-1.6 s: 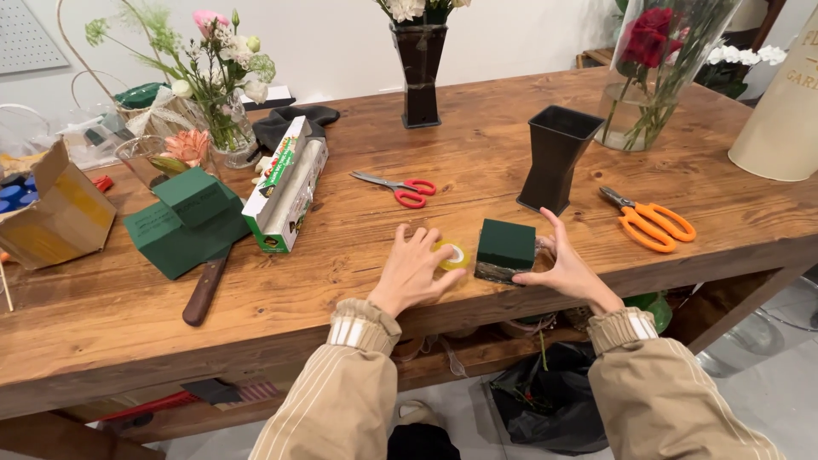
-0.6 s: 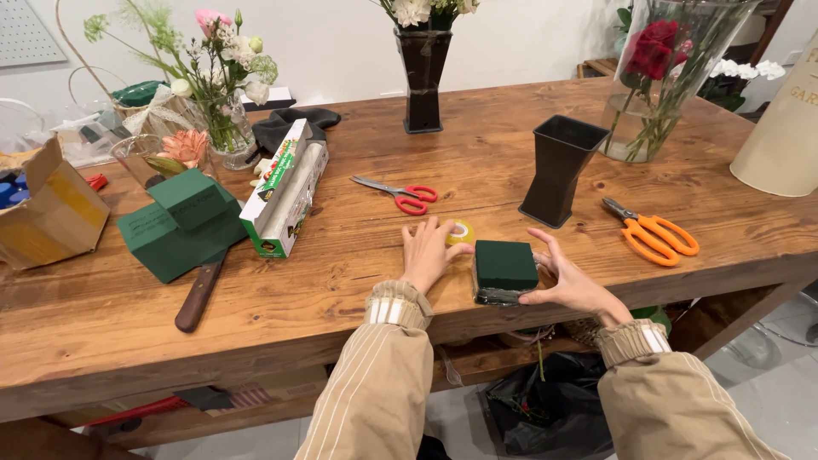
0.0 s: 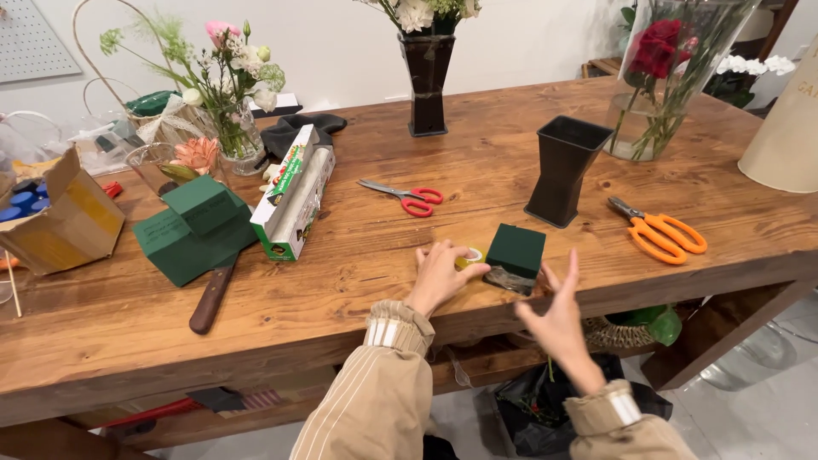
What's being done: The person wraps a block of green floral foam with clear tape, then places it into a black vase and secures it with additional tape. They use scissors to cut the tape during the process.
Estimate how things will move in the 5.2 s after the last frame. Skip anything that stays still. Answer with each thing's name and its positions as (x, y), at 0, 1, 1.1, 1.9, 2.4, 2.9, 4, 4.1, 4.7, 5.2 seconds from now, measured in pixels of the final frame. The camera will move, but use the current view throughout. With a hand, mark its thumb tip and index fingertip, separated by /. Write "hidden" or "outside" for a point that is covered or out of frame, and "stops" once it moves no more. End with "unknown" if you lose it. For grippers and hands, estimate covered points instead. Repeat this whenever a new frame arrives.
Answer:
wrapped green floral foam block: (515, 257) (519, 264) (517, 265) (518, 252) (506, 266) (483, 258) stops
yellowish roll of clear tape: (469, 258) (444, 249) (450, 244) (468, 270) (423, 256) (434, 275) (398, 285) stops
orange-handled scissors: (660, 233) (660, 233) (660, 233) (660, 233) (660, 233) (660, 233) (649, 231) (647, 236) (473, 388) (448, 364)
left hand: (490, 270)/(475, 264) (458, 264)/(444, 256) (465, 259)/(450, 251) (490, 281)/(466, 274) (439, 267)/(420, 257) (458, 283)/(434, 281) (419, 288)/(401, 292) stops
right hand: (515, 310)/(577, 247) (512, 304)/(557, 219) (517, 307)/(555, 221) (490, 280)/(572, 226) (513, 305)/(546, 229) (526, 274)/(547, 208) (650, 235)/(662, 219) (646, 244)/(662, 225) (461, 361)/(447, 367) (447, 313)/(433, 337)

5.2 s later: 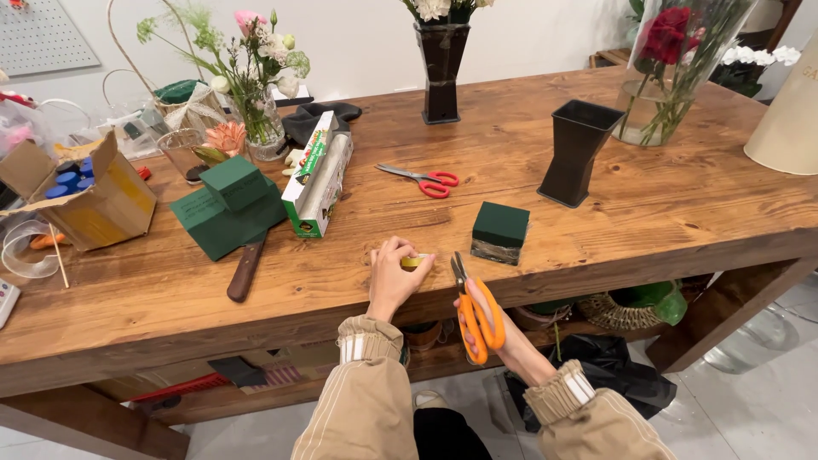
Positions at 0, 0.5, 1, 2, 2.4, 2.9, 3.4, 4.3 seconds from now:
wrapped green floral foam block: (500, 231) (500, 231) (500, 231) (516, 236) (507, 208) (530, 69) (520, 119) (504, 133)
yellowish roll of clear tape: (412, 261) (366, 253) (374, 257) (374, 257) (374, 257) hidden hidden hidden
orange-handled scissors: (476, 313) (501, 337) (631, 287) (627, 244) (634, 244) (643, 244) stops
black square flared vase: (576, 153) (576, 153) (576, 153) (576, 153) (571, 154) (503, 172) (501, 167) (499, 158)
left hand: (434, 260)/(418, 266) (428, 249)/(409, 237) (475, 264)/(469, 249) (499, 260)/(539, 192) (502, 213)/(520, 164) (513, 67)/(546, 10) (504, 111)/(537, 66) (485, 57)/(465, 68)
right hand: (468, 279)/(453, 303) (480, 322)/(476, 330) (625, 290)/(624, 273) (610, 217)/(622, 190) (565, 173)/(578, 165) (504, 190)/(510, 172) (500, 185)/(504, 172) (537, 109)/(535, 126)

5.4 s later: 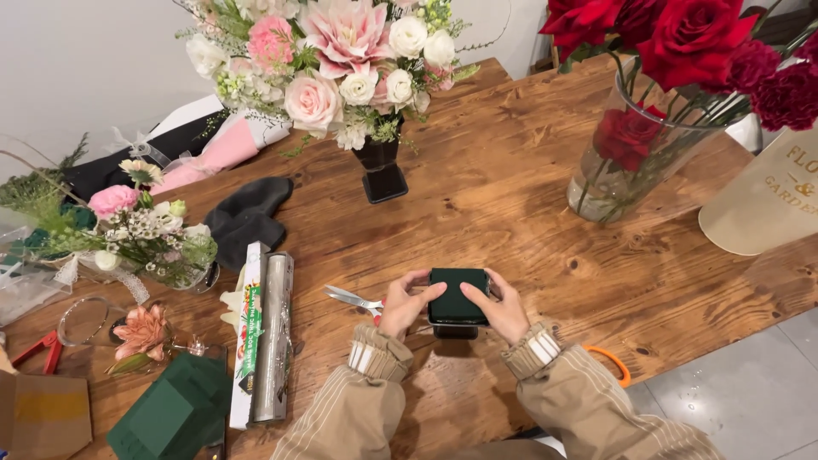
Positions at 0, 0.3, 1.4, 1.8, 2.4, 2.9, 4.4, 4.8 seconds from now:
wrapped green floral foam block: (456, 294) (457, 293) (434, 372) (431, 362) (407, 437) stops
yellowish roll of clear tape: hidden hidden (345, 444) outside outside outside outside outside
black square flared vase: (455, 327) (457, 326) (435, 410) (432, 402) (414, 442) stops
left hand: (448, 285)/(432, 272) (453, 286)/(432, 271) (367, 439)/(333, 413) (375, 459)/(333, 431) outside outside outside outside
right hand: (460, 284)/(481, 270) (461, 283)/(479, 269) (439, 416)/(447, 380) (441, 421)/(446, 384) outside outside outside outside

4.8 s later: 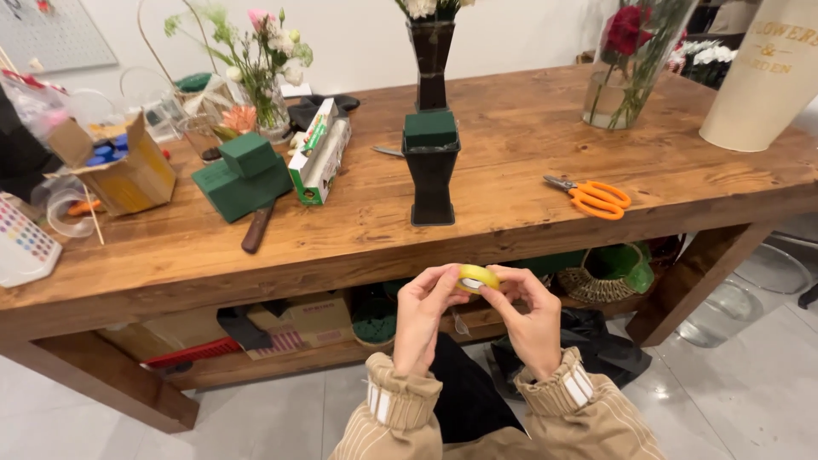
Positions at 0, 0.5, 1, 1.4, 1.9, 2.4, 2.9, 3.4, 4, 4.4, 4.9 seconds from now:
yellowish roll of clear tape: (476, 279) (476, 273) (468, 284) (473, 285) (475, 284) (475, 280) (478, 280) (478, 276) (474, 268) (460, 262) (462, 261)
left hand: (457, 268)/(464, 264) (467, 267)/(460, 256) (470, 290)/(462, 275) (456, 289)/(463, 281) (467, 283)/(476, 274) (461, 285)/(478, 267) (464, 285)/(479, 272) (462, 290)/(479, 267) (471, 285)/(464, 250) (475, 281)/(460, 254) (476, 265)/(467, 252)
right hand: (478, 287)/(490, 276) (475, 283)/(483, 272) (470, 294)/(463, 278) (482, 284)/(474, 269) (481, 286)/(476, 270) (482, 284)/(479, 270) (486, 279)/(482, 269) (488, 276)/(483, 265) (478, 270)/(473, 250) (475, 262)/(469, 258) (482, 249)/(483, 259)

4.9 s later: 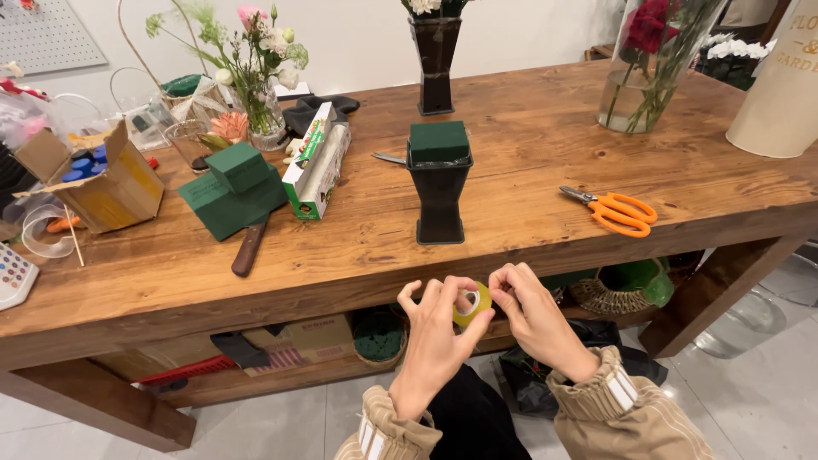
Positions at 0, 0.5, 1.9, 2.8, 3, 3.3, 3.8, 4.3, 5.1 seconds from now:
wrapped green floral foam block: (438, 143) (438, 143) (438, 143) (442, 138) (444, 139) (464, 149) (469, 154) (471, 151) (478, 152)
yellowish roll of clear tape: (472, 303) (370, 238) (380, 199) (380, 208) (380, 210) (417, 235) (397, 206) (412, 204) (436, 201)
black square flared vase: (440, 199) (440, 199) (440, 199) (443, 190) (446, 195) (461, 209) (466, 214) (467, 211) (471, 208)
left hand: (488, 310)/(478, 295) (389, 233)/(376, 229) (390, 194)/(381, 198) (392, 194)/(387, 196) (393, 200)/(387, 204) (434, 235)/(422, 226) (409, 210)/(407, 205) (426, 205)/(418, 201) (449, 200)/(433, 200)
right hand: (494, 289)/(496, 300) (507, 201)/(503, 202) (475, 180)/(471, 179) (410, 222)/(467, 187) (423, 214)/(472, 175) (452, 237)/(467, 184) (467, 240)/(470, 192) (446, 240)/(487, 188) (468, 231)/(479, 183)

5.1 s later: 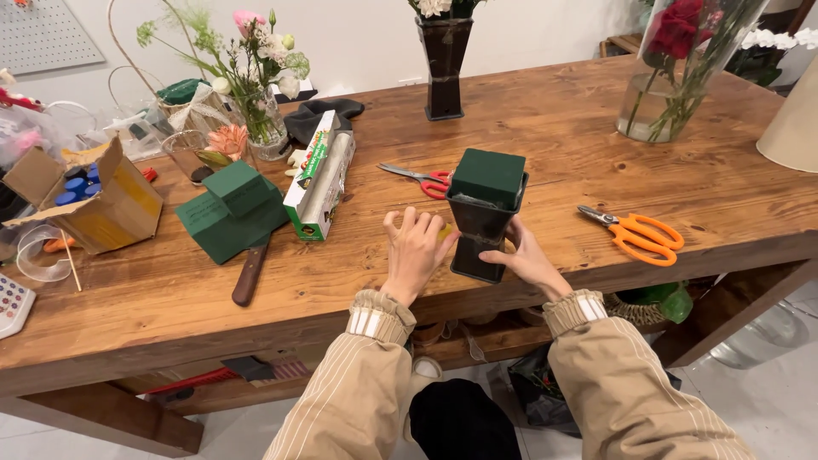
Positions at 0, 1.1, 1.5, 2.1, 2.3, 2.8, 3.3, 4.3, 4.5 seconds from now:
wrapped green floral foam block: (488, 179) (501, 182) (499, 183) (508, 173) stops
yellowish roll of clear tape: (444, 231) hidden hidden (475, 253) (446, 253) (447, 217) hidden hidden hidden
black square flared vase: (481, 236) (492, 239) (490, 240) (501, 229) stops
left hand: (457, 230)/(439, 230) (458, 223)/(447, 216) (461, 224)/(452, 221) (497, 259)/(478, 245) (470, 250)/(459, 247) (458, 231)/(453, 227) (464, 234)/(457, 229) (455, 227)/(443, 225) (458, 228)/(444, 226)
right hand: (477, 261)/(489, 208) (502, 256)/(495, 215) (492, 252)/(537, 207) (487, 254)/(511, 219) (494, 256)/(518, 208) (501, 260)/(511, 208) (470, 267)/(535, 222) (501, 266)/(507, 209) (495, 259)/(530, 206)

